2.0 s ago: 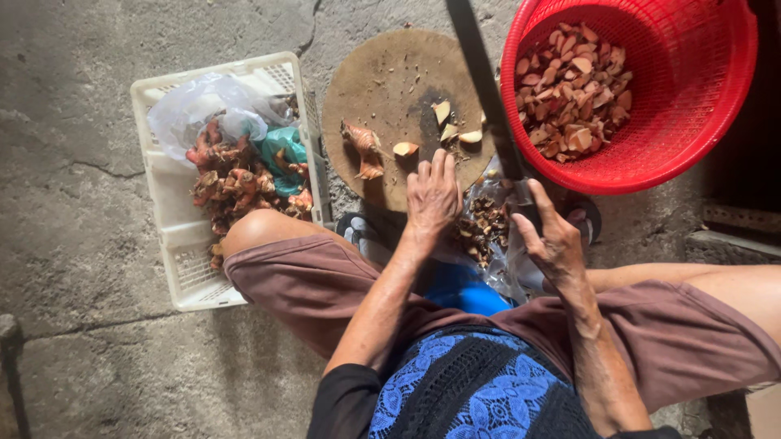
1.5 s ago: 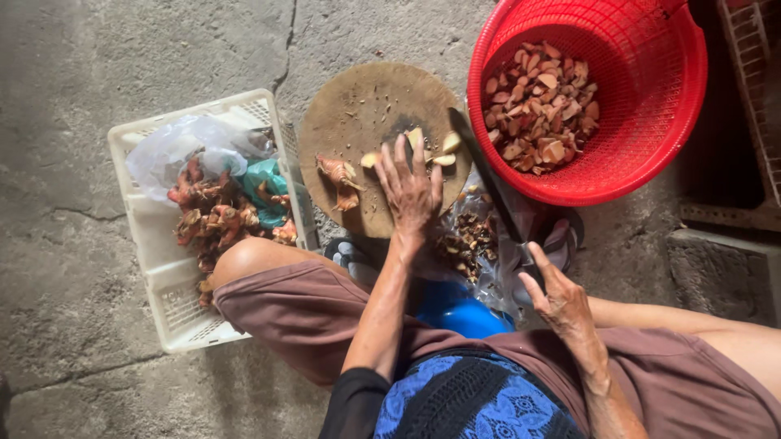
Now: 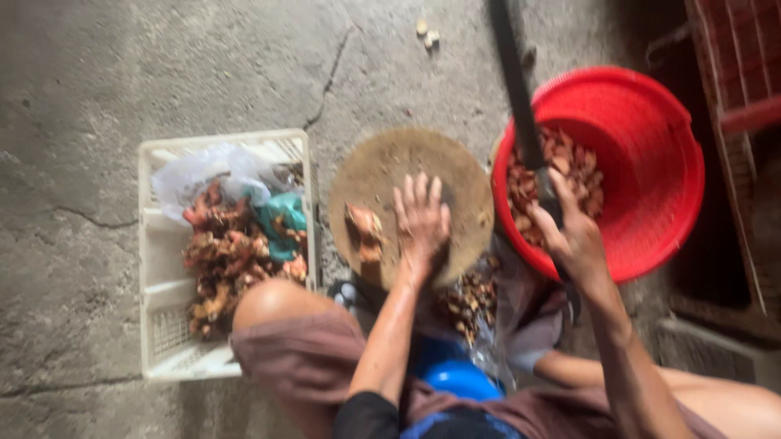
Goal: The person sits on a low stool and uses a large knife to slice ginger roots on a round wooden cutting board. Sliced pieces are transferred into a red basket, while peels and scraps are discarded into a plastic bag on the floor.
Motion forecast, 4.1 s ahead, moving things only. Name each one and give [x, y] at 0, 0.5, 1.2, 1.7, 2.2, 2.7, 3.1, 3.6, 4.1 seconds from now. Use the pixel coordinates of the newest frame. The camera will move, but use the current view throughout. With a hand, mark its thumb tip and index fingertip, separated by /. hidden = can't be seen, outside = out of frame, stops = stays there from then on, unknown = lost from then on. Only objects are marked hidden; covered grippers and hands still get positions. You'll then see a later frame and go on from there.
large dark-bladed knife: [526, 132] [441, 55] [599, 260] [695, 303] [480, 252] [475, 232] [460, 209] [492, 221] [530, 235]
thick reddish ginger root: [365, 232] [365, 232] [365, 232] [365, 232] [387, 221] [427, 249] [433, 250] [418, 232] [412, 223]
single pale ginger slice: [422, 27] [422, 27] [522, 125] hidden hidden hidden hidden hidden hidden
left hand: [447, 207]/[436, 179] [451, 215]/[439, 183] [508, 162]/[507, 140] [623, 191]/[616, 200] [369, 214]/[379, 192] [410, 253]/[403, 245] [423, 260]/[426, 245] [395, 239]/[388, 228] [402, 217]/[394, 217]
right hand: [534, 211]/[555, 171] [454, 92]/[458, 77] [637, 361]/[647, 311] [663, 414]/[696, 374] [507, 330]/[518, 295] [506, 319]/[518, 282] [485, 300]/[500, 264] [507, 305]/[527, 267] [543, 329]/[564, 290]

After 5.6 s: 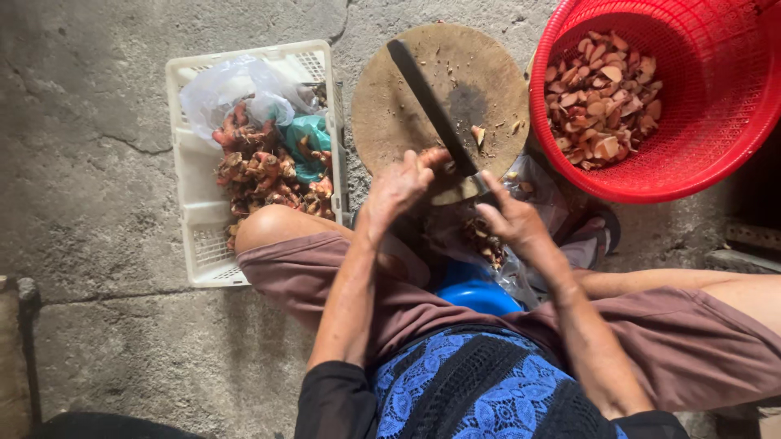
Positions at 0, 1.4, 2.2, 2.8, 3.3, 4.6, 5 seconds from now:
large dark-bladed knife: [450, 139] [567, 153] [466, 122] [464, 117] [455, 114] [457, 92] [472, 80]
thick reddish ginger root: [431, 160] [408, 132] [445, 145] stops
left hand: [425, 173]/[411, 170] [492, 196]/[498, 178] [429, 157]/[430, 142] [423, 142]/[416, 148] [423, 142]/[416, 147] [426, 147]/[419, 147] [429, 145]/[425, 153]
right hand: [483, 210]/[489, 174] [575, 242]/[588, 207] [498, 207]/[507, 168] [495, 203]/[508, 164] [489, 196]/[497, 157] [487, 188]/[498, 150] [501, 190]/[517, 151]

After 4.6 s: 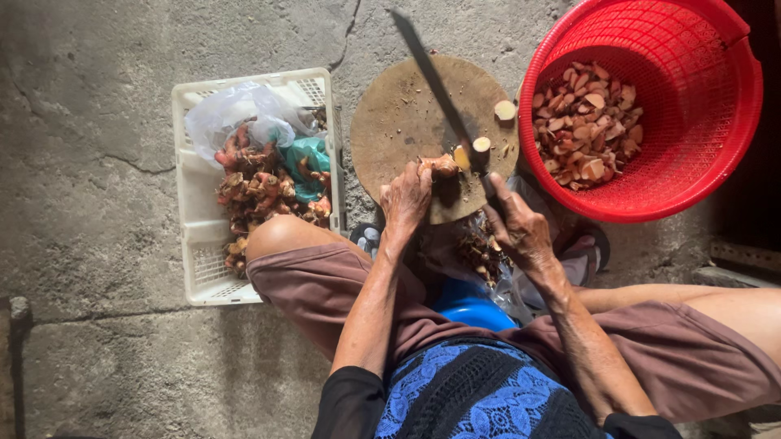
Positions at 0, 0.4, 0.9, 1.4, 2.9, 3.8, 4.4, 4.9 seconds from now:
large dark-bladed knife: [456, 123] [472, 113] [470, 141] [456, 123] [446, 152] [436, 144] [444, 119] [455, 116]
left hand: [426, 172]/[419, 173] [429, 171]/[425, 178] [428, 172]/[426, 175] [432, 173]/[427, 177] [433, 184]/[427, 179] [437, 186]/[429, 184] stops
right hand: [485, 213]/[495, 177] [498, 215]/[514, 179] [494, 211]/[503, 176] [487, 211]/[498, 175] [477, 219]/[479, 182] [473, 218]/[479, 182] [481, 217]/[492, 181] [481, 214]/[491, 180]

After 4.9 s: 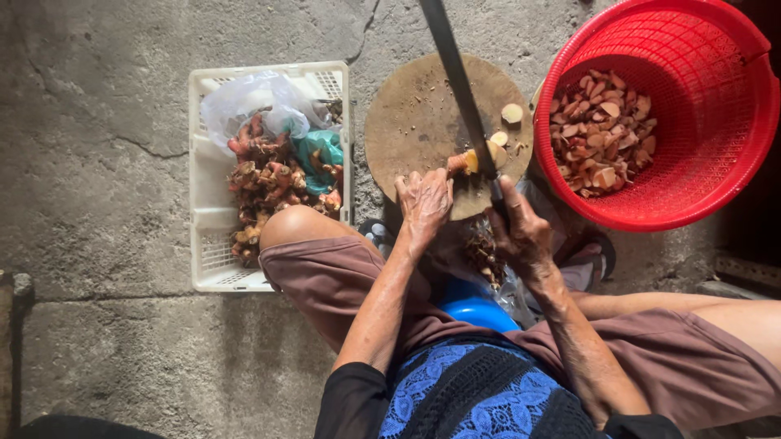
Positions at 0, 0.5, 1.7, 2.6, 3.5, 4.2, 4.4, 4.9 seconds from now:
large dark-bladed knife: [471, 113] [454, 118] [455, 141] [520, 221] [630, 181] [437, 154] [470, 192] [477, 185]
thick reddish ginger root: [458, 165] [457, 165] [440, 167] hidden hidden hidden hidden hidden
handful of round ginger slices: [497, 145] [497, 145] [497, 145] [496, 144] [613, 104] hidden hidden hidden
left hand: [451, 181]/[442, 181] [446, 185]/[443, 186] [441, 180]/[430, 169] [500, 141]/[493, 125] [612, 85]/[615, 65] [463, 175]/[460, 163] [290, 163]/[295, 156] [315, 258]/[290, 259]
right hand: [490, 213]/[504, 179] [483, 219]/[493, 183] [488, 229]/[498, 193] [529, 282]/[542, 253] [591, 253]/[631, 233] [499, 254]/[504, 219] [495, 256]/[502, 222] [496, 250]/[506, 216]

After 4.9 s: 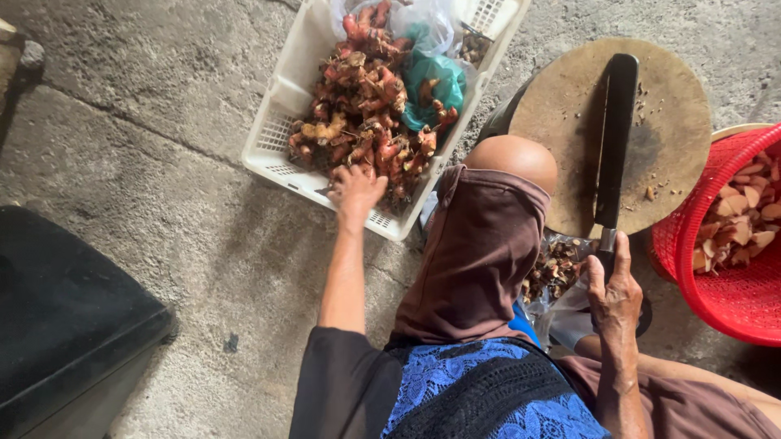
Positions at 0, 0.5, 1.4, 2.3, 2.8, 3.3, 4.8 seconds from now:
large dark-bladed knife: [610, 187] [618, 179] [645, 158] [619, 174] [627, 166] [632, 157] [619, 138]
branched reddish ginger root: hidden [344, 138] [565, 160] [567, 176] [558, 195] [579, 201] [545, 173]
left hand: [380, 179]/[353, 168] [353, 154]/[350, 160] [547, 189]/[558, 164] [554, 193]/[557, 175] [548, 188]/[559, 178] [545, 215]/[566, 189] [525, 180]/[526, 185]
right hand: [592, 260]/[623, 232] [598, 258]/[630, 229] [605, 257]/[650, 231] [591, 244]/[621, 219] [593, 250]/[632, 223] [595, 249]/[639, 221] [579, 250]/[625, 224]

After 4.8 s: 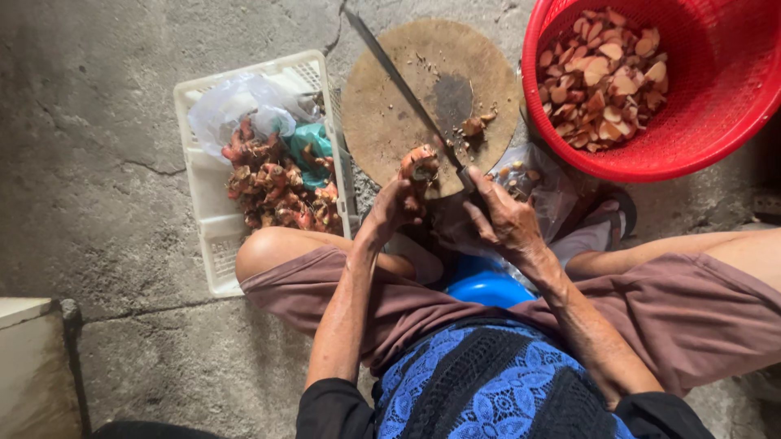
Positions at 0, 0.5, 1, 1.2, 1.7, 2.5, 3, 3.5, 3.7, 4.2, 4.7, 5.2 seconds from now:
large dark-bladed knife: [425, 117] [449, 128] [423, 125] [422, 135] [414, 136] [417, 150] [414, 146] [545, 99] [620, 115] [508, 131] [484, 147] [475, 113]
branched reddish ginger root: [419, 168] [405, 167] [417, 170] [429, 172] [430, 178] [398, 184] [402, 182] [411, 115] [490, 109] [368, 104] [388, 129] [439, 161]
small pile of ginger trimmings: [475, 127] [475, 127] [475, 127] [475, 127] [475, 127] [475, 127] [475, 127] [453, 137] [501, 185] hidden hidden hidden
left hand: [405, 184]/[415, 185] [388, 174]/[410, 182] [419, 185]/[435, 188] [422, 191]/[437, 181] [428, 191]/[441, 190] [402, 198]/[419, 202] [402, 199]/[420, 202] [403, 130]/[420, 124] [484, 131]/[485, 127] [369, 124]/[371, 122] [378, 144]/[367, 130] [421, 168]/[408, 139]
right hand: [469, 212]/[476, 173] [479, 199]/[484, 161] [469, 211]/[471, 175] [469, 212]/[466, 174] [468, 211]/[466, 174] [466, 208]/[458, 175] [467, 215]/[462, 178] [550, 200]/[571, 153] [605, 209]/[639, 163] [527, 217]/[544, 177] [507, 217]/[518, 180] [508, 205]/[519, 164]

